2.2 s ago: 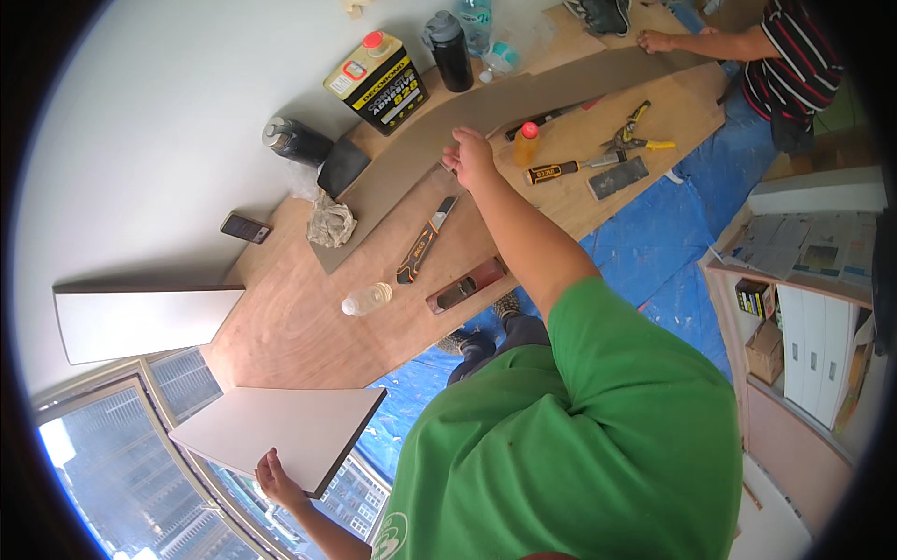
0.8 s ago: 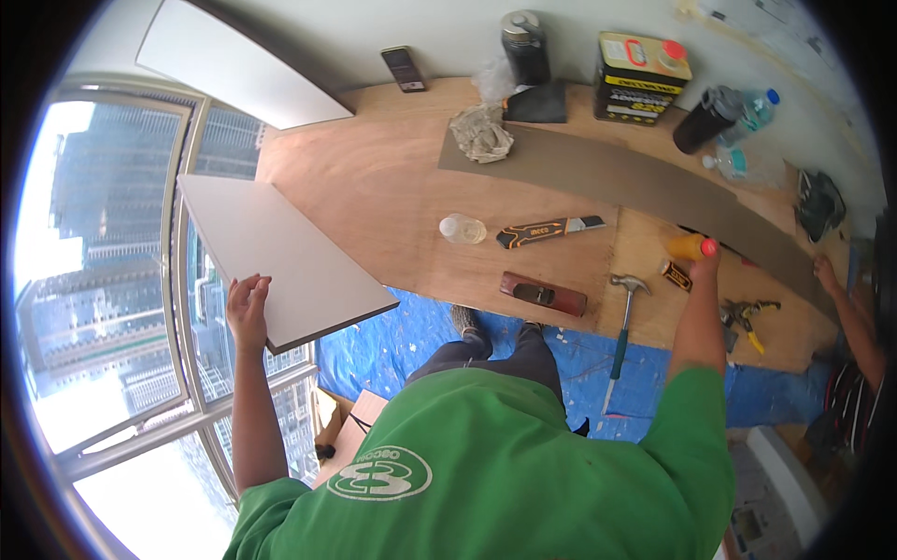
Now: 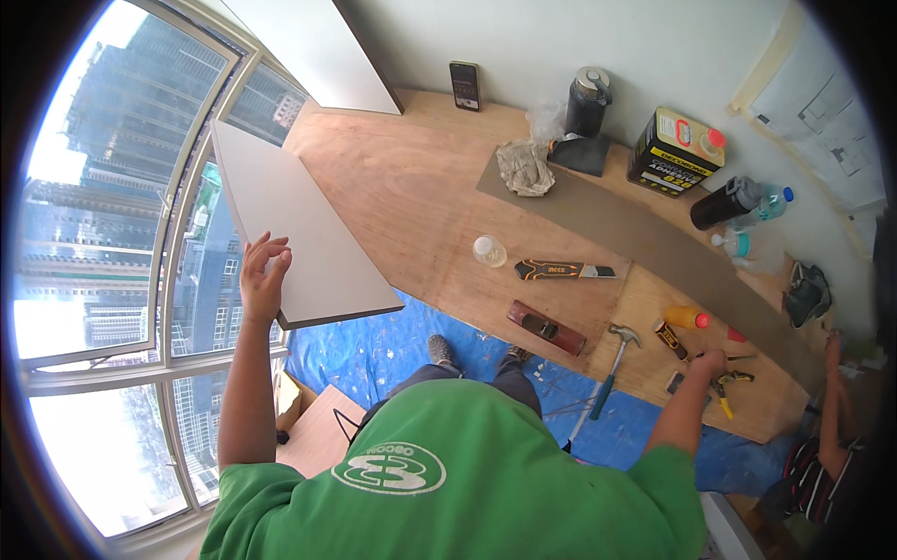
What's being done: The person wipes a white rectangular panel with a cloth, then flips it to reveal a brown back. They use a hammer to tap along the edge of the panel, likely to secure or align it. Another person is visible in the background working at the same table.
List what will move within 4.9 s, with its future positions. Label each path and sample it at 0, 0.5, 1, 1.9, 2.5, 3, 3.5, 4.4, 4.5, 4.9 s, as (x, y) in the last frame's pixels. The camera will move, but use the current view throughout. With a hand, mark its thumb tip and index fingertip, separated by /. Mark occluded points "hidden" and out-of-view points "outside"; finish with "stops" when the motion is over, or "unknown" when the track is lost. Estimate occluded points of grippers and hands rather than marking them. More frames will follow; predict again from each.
white panel with brown back: (301, 235) (292, 241) (241, 236) (262, 223) (294, 222) stops
long metal file with black handle: (726, 360) (718, 407) (622, 461) (201, 323) (193, 303) (198, 304) (237, 333) (220, 296) (224, 314) (203, 298)
left hand: (285, 254)/(286, 256) (281, 270)/(285, 274) (292, 256)/(286, 259) (319, 234)/(315, 243) (293, 152)/(295, 167) (289, 160)/(294, 171) (284, 161)/(292, 171) (289, 161)/(294, 167) (289, 161)/(294, 166) (279, 167)/(288, 173)
right hand: (714, 345)/(715, 346) (721, 394)/(713, 396) (661, 430)/(660, 427) (348, 345)/(362, 340) (335, 296)/(351, 306) (336, 305)/(351, 305) (362, 383)/(372, 352) (359, 339)/(365, 307) (359, 357)/(363, 326) (353, 330)/(353, 296)

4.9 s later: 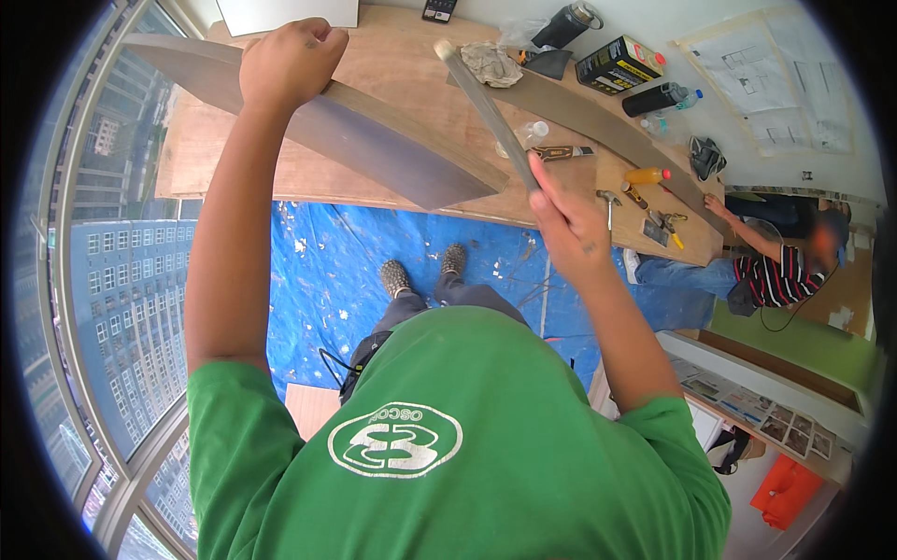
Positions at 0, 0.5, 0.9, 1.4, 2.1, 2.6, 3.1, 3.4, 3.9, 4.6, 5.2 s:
white panel with brown back: (322, 120) (314, 121) (308, 116) (304, 119) (326, 131) (326, 134) (323, 136) (323, 132) (320, 132) (322, 123) (315, 130)
long metal file with black handle: (513, 148) (512, 174) (503, 140) (517, 161) (542, 197) (513, 176) (533, 217) (522, 183) (520, 193) (520, 158) (556, 210)
right hand: (533, 209)/(531, 167) (530, 225)/(529, 184) (520, 181)/(515, 145) (481, 190)/(496, 185) (555, 249)/(554, 210) (535, 231)/(534, 189) (548, 255)/(547, 211) (538, 235)/(537, 192) (536, 240)/(534, 198) (528, 179)/(525, 144) (523, 226)/(550, 181)

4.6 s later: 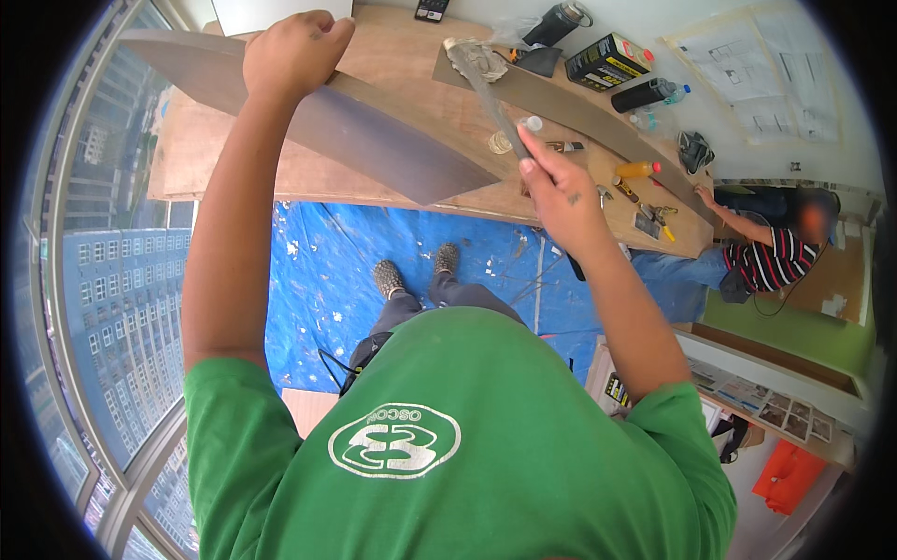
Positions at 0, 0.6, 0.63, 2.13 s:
white panel with brown back: (322, 115) (316, 122) (316, 123) (342, 112)
long metal file with black handle: (519, 147) (554, 198) (559, 202) (544, 287)
left hand: (347, 24)/(323, 44) (337, 29)/(317, 52) (339, 30)/(320, 51) (452, 177)/(470, 170)
right hand: (527, 167)/(523, 134) (523, 213)/(547, 171) (532, 217)/(551, 180) (542, 306)/(539, 305)

